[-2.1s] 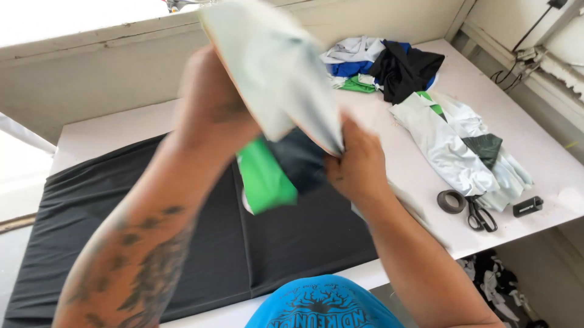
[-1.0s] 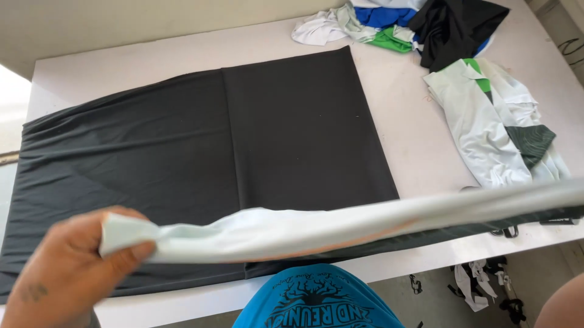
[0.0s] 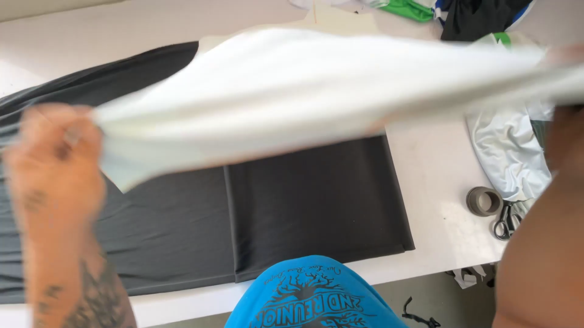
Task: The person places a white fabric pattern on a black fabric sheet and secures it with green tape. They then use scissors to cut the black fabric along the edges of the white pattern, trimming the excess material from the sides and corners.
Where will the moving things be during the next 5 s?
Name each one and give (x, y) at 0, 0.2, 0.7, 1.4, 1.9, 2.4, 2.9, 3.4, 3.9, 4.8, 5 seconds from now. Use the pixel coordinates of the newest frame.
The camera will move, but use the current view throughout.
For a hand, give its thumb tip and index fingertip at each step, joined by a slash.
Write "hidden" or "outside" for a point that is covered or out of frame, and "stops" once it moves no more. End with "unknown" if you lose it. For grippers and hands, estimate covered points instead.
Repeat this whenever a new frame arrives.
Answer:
white fabric pattern with green band: (306, 91) (304, 131) (298, 133) (300, 142) (299, 148) (301, 150) (311, 161) (302, 153) (294, 150) (299, 156) (302, 153)
left hand: (90, 122)/(93, 115) (170, 186)/(174, 180) (226, 201)/(225, 198) (226, 227)/(226, 219) (235, 237)/(224, 219) (233, 241)/(231, 232) (228, 247)/(232, 236) (223, 255)/(229, 248) (217, 253)/(223, 245) (215, 248)/(220, 239) (219, 252)/(224, 243)

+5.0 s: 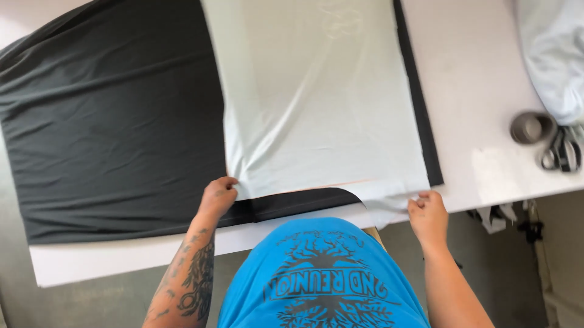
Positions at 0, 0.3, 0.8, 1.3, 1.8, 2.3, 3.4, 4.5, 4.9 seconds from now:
white fabric pattern with green band: (315, 87) (311, 83) (309, 75) (312, 76) (311, 77) (320, 87) (320, 87) (320, 87) (330, 79)
left hand: (232, 192)/(237, 184) (216, 140)/(216, 136) (196, 6)/(190, 3) outside outside (256, 24)/(230, 0) (257, 219)/(257, 202) (227, 201)/(228, 206) (246, 193)/(242, 203)
right hand: (411, 202)/(421, 197) (409, 137)/(418, 128) outside outside outside outside (390, 196)/(391, 183) (366, 105)/(367, 102) outside/(220, 7)

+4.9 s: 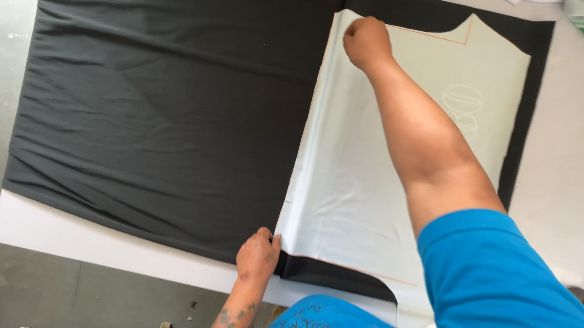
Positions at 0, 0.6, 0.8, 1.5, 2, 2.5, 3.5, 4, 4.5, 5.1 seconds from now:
white fabric pattern with green band: (401, 155) (400, 159) (405, 152) (411, 166) stops
left hand: (278, 238)/(269, 246) (277, 244)/(274, 248) (290, 255)/(288, 258) (306, 243)/(299, 236) (337, 123)/(350, 82) (357, 79)/(357, 41) (308, 227)/(324, 189) (302, 250)/(315, 211) (302, 255)/(312, 214) (328, 180)/(336, 141)
right hand: (356, 42)/(348, 47) (340, 26)/(344, 30) (370, 27)/(366, 29) (402, 30)/(409, 28) (368, 238)/(372, 223) (384, 222)/(388, 209) (385, 280)/(389, 267) (385, 320)/(391, 306) (384, 304)/(390, 291) (298, 250)/(305, 214)

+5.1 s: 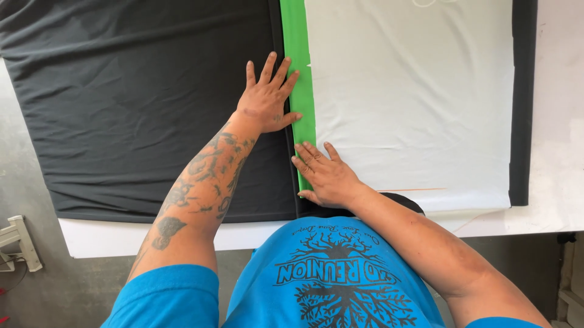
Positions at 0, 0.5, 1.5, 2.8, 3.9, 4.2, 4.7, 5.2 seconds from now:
black-handled scissors: hidden hidden hidden (478, 286) (301, 245) (303, 239) (299, 232) (298, 210)
left hand: (303, 115)/(298, 70) (307, 76)/(295, 29) outside (288, 233)/(291, 212) (294, 213)/(293, 210) (294, 213)/(294, 213) (293, 216)/(293, 214) (294, 219)/(293, 215)
right hand: (300, 194)/(293, 157) (289, 159)/(293, 116) (281, 159)/(281, 123) (463, 287)/(467, 281) (288, 262)/(300, 252) (290, 261)/(301, 257) (287, 246)/(297, 243) (287, 228)/(296, 228)

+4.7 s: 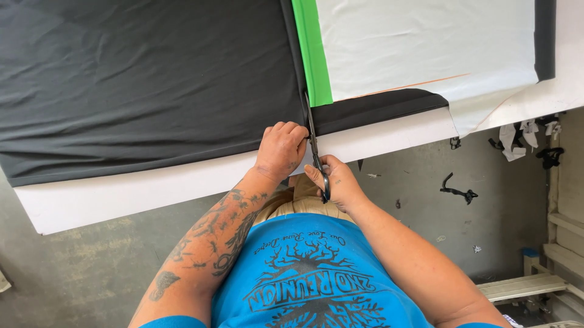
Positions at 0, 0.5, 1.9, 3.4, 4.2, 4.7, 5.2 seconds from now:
black-handled scissors: (315, 150) (311, 124) (302, 60) outside outside outside outside
left hand: (303, 141)/(303, 137) (304, 145)/(303, 140) (303, 147)/(308, 143) (283, 79)/(284, 51) (283, 80)/(284, 53) (282, 79)/(284, 52) (278, 72)/(280, 44)
right hand: (304, 165)/(312, 167) (302, 143)/(309, 148) (288, 71)/(299, 82) outside outside outside outside

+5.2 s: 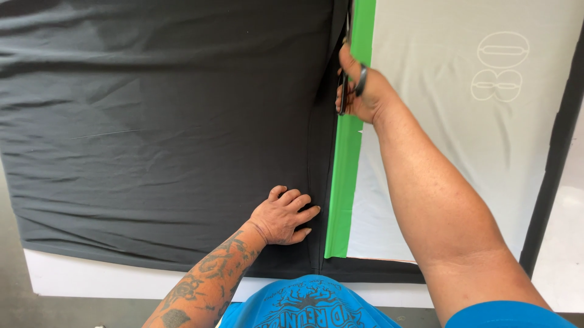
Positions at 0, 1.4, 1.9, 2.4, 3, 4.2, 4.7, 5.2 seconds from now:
large black fabric sheet: (164, 123) (164, 123) (164, 123) (164, 123) (181, 128) (160, 125) stops
black-handled scissors: (348, 53) outside outside outside stops
dark gray ring weight: hidden hidden hidden outside (366, 170) (185, 192) stops
left hand: (308, 229)/(317, 208) (305, 214)/(315, 213) unknown
right hand: (343, 47)/(342, 74) outside (569, 170)/(575, 184) outside (358, 187)/(366, 183) outside outside outside

